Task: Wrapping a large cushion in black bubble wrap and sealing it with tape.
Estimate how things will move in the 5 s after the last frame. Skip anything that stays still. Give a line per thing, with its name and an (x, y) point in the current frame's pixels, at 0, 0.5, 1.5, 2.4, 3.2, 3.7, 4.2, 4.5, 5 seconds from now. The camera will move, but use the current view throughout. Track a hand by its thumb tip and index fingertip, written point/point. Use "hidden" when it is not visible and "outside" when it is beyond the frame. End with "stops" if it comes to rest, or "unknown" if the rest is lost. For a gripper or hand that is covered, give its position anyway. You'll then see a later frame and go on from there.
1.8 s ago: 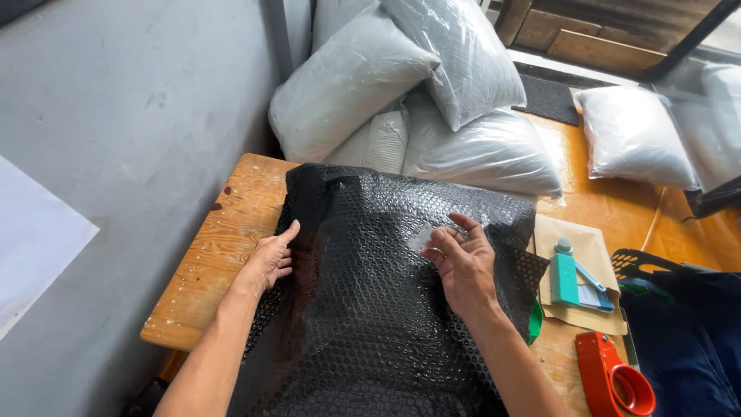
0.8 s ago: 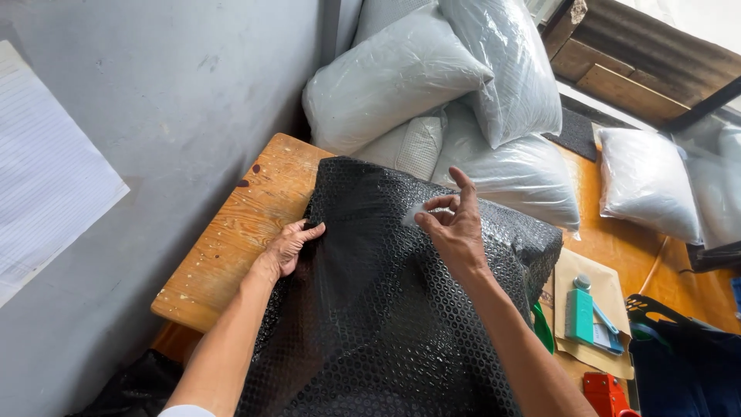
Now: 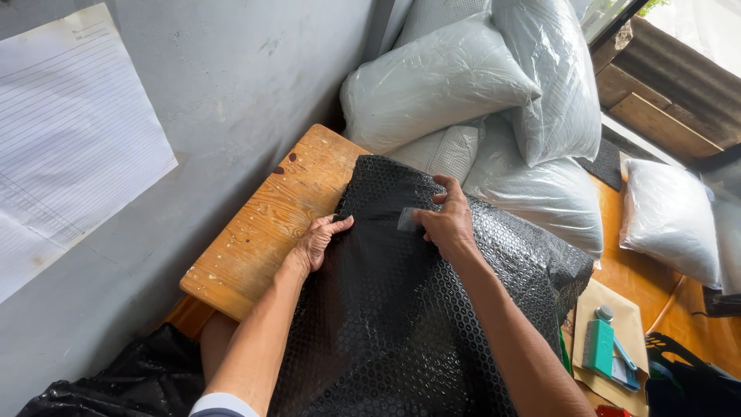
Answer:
cushion in black bubble wrap: (417, 307) (415, 305) (422, 301) (424, 296) (424, 296) (417, 303) (415, 308) (429, 310) (437, 319)
piece of clear tape: (409, 219) (395, 225) (396, 228) (406, 222) (406, 216) (421, 222) (516, 323) stops
left hand: (349, 219)/(348, 221) (351, 221)/(349, 222) (351, 221)/(346, 226) (346, 220)/(343, 225) (348, 217)/(344, 221) (351, 216)/(345, 221) (338, 220)/(333, 225) (342, 210)/(319, 197) (440, 269)/(418, 228)
right hand: (415, 213)/(437, 179) (412, 219)/(432, 188) (409, 223)/(430, 191) (412, 209)/(439, 185) (395, 254)/(393, 232) (388, 249)/(402, 220) (469, 250)/(487, 229) (579, 269)/(585, 246) (505, 302)/(519, 282)

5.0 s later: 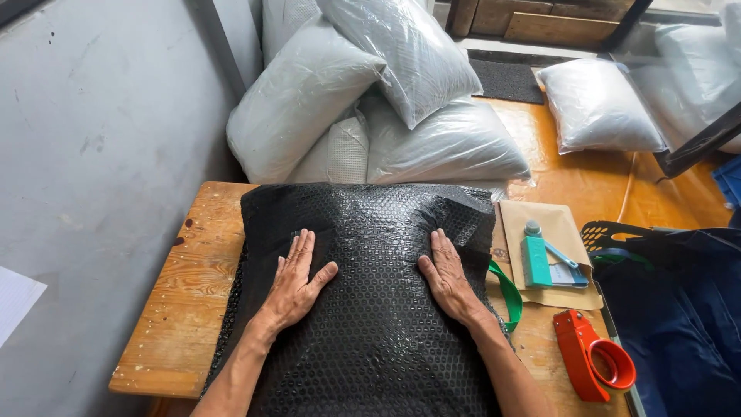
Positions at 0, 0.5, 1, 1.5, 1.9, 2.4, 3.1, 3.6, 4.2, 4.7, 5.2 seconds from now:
cushion in black bubble wrap: (365, 307) (366, 313) (375, 306) (374, 283) (357, 289) (374, 265) (369, 271) (375, 265) (371, 262) (370, 264) (371, 257)
red tape dispenser with tape roll: (589, 354) (589, 354) (589, 354) (589, 354) (589, 354) (589, 354) (589, 354) (589, 354) (589, 354) (598, 343) (572, 394)
left hand: (336, 265)/(313, 235) (329, 253)/(303, 230) (326, 215)/(317, 196) (280, 208)/(262, 213) (230, 310)/(208, 302) (274, 296)/(244, 258) (326, 343)/(312, 325) (352, 345)/(349, 325) (347, 336)/(343, 331) (350, 343)/(342, 332) (429, 381)/(436, 377)
right hand: (421, 260)/(435, 234) (415, 250)/(434, 227) (450, 401)/(443, 391) (439, 371)/(462, 380) (467, 249)/(467, 236) (465, 309)/(499, 255) (372, 349)/(369, 324) (425, 347)/(436, 332) (453, 333)/(461, 335) (553, 351)/(561, 345) (561, 405)/(572, 406)

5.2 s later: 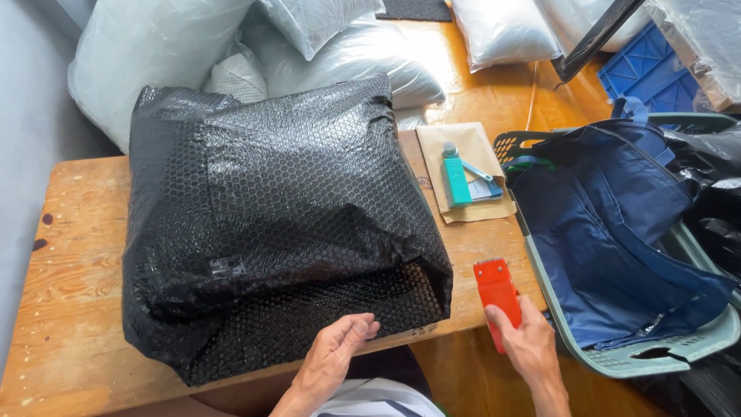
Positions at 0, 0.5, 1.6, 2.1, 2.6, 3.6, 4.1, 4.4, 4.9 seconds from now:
red tape dispenser with tape roll: (499, 299) (420, 383) (420, 381) (404, 384) (396, 384) (358, 377) stops
left hand: (361, 324)/(372, 317) (349, 328)/(381, 310) (372, 379)/(359, 328) (357, 358)/(351, 319) (335, 339)/(349, 316) (320, 334)/(321, 313) (311, 333)/(308, 307) (314, 334)/(310, 305) (301, 339)/(300, 301)
right hand: (490, 311)/(500, 309) (421, 408)/(415, 377) (446, 384)/(418, 370) (423, 384)/(394, 370) (419, 379)/(390, 362) (363, 401)/(358, 372) outside/(355, 388) outside/(352, 384) outside/(353, 391)

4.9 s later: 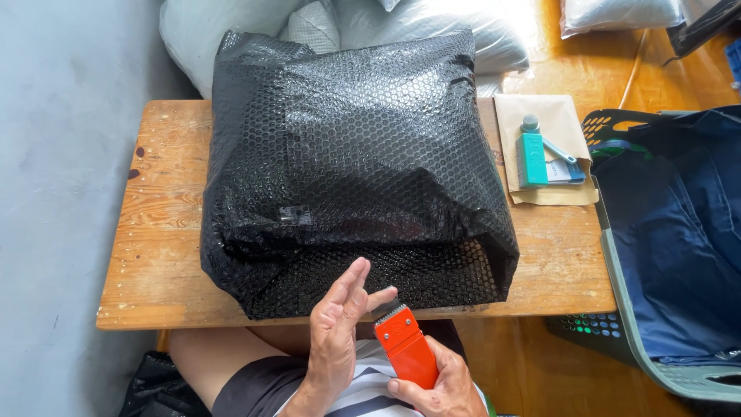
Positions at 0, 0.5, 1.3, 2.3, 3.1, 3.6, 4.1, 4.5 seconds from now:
red tape dispenser with tape roll: (406, 347) (423, 349) (581, 264) (596, 258) stops
piece of clear tape: (386, 303) (414, 311) (456, 305) (471, 315) (477, 334) (508, 351) (580, 331) (571, 330)
left hand: (364, 299)/(362, 263) (411, 336)/(419, 299) (437, 365)/(443, 279) (456, 385)/(455, 294) (465, 413)/(459, 299) (450, 358)/(430, 270) (429, 332)/(411, 268) (426, 326)/(411, 267)
right hand: (394, 388)/(399, 358) (407, 386)/(408, 352) (548, 277)/(582, 287) (478, 327)/(476, 314) (473, 344)/(484, 338) (520, 360)/(535, 354) (587, 327)/(591, 329) (575, 319)/(580, 325)

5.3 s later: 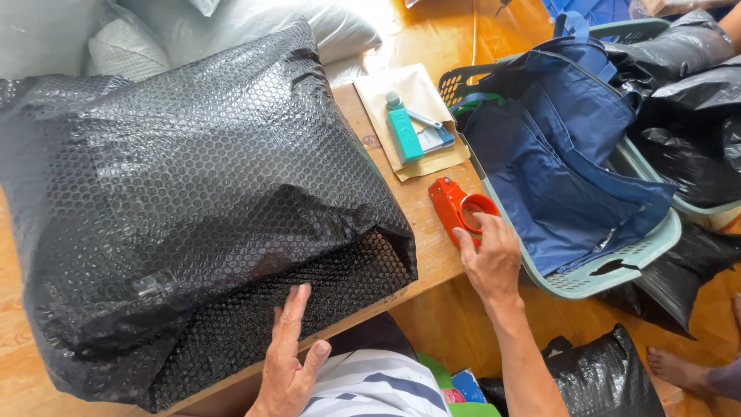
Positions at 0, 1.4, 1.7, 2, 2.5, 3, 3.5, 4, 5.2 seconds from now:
red tape dispenser with tape roll: (461, 213) (344, 362) (337, 361) (342, 365) (349, 361) (412, 328) (449, 204) stops
piece of clear tape: hidden hidden (288, 328) (282, 335) (301, 340) (317, 329) (333, 317) (338, 322) (505, 268)
left hand: (326, 342)/(306, 289) (281, 334)/(291, 310) (268, 336)/(274, 309) (245, 332)/(258, 304) (308, 362)/(272, 307) (389, 390)/(394, 362) (258, 368)/(306, 289) (254, 370)/(308, 292) (345, 350)/(313, 286)
right hand: (458, 232)/(476, 218) (352, 387)/(344, 363) (335, 409)/(337, 375) (341, 411)/(337, 380) (340, 401)/(338, 367) (400, 360)/(400, 326) (428, 225)/(454, 216) (388, 297)/(383, 278) (523, 267)/(526, 276)

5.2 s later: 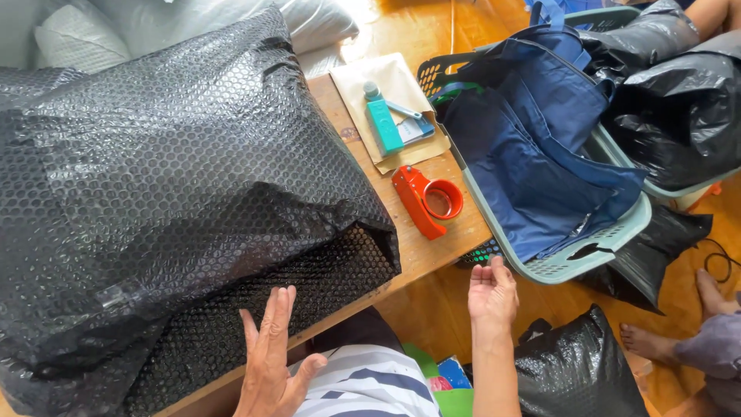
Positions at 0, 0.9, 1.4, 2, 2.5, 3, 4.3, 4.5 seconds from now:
red tape dispenser with tape roll: (426, 200) (426, 200) (426, 200) (439, 226) (361, 344) (338, 362) (328, 372) (332, 369)
left hand: (322, 356)/(287, 293) (317, 347)/(283, 290) (304, 340)/(271, 289) (290, 340)/(300, 305) (227, 359)/(274, 298) (258, 346)/(256, 309) (189, 385)/(210, 311) (287, 378)/(224, 313)
right hand: (501, 261)/(504, 269) (480, 251)/(491, 258) (492, 258)/(503, 261) (426, 242)/(436, 240) (360, 375)/(346, 342) (330, 398)/(316, 368) (321, 405)/(311, 392) (328, 397)/(313, 377)

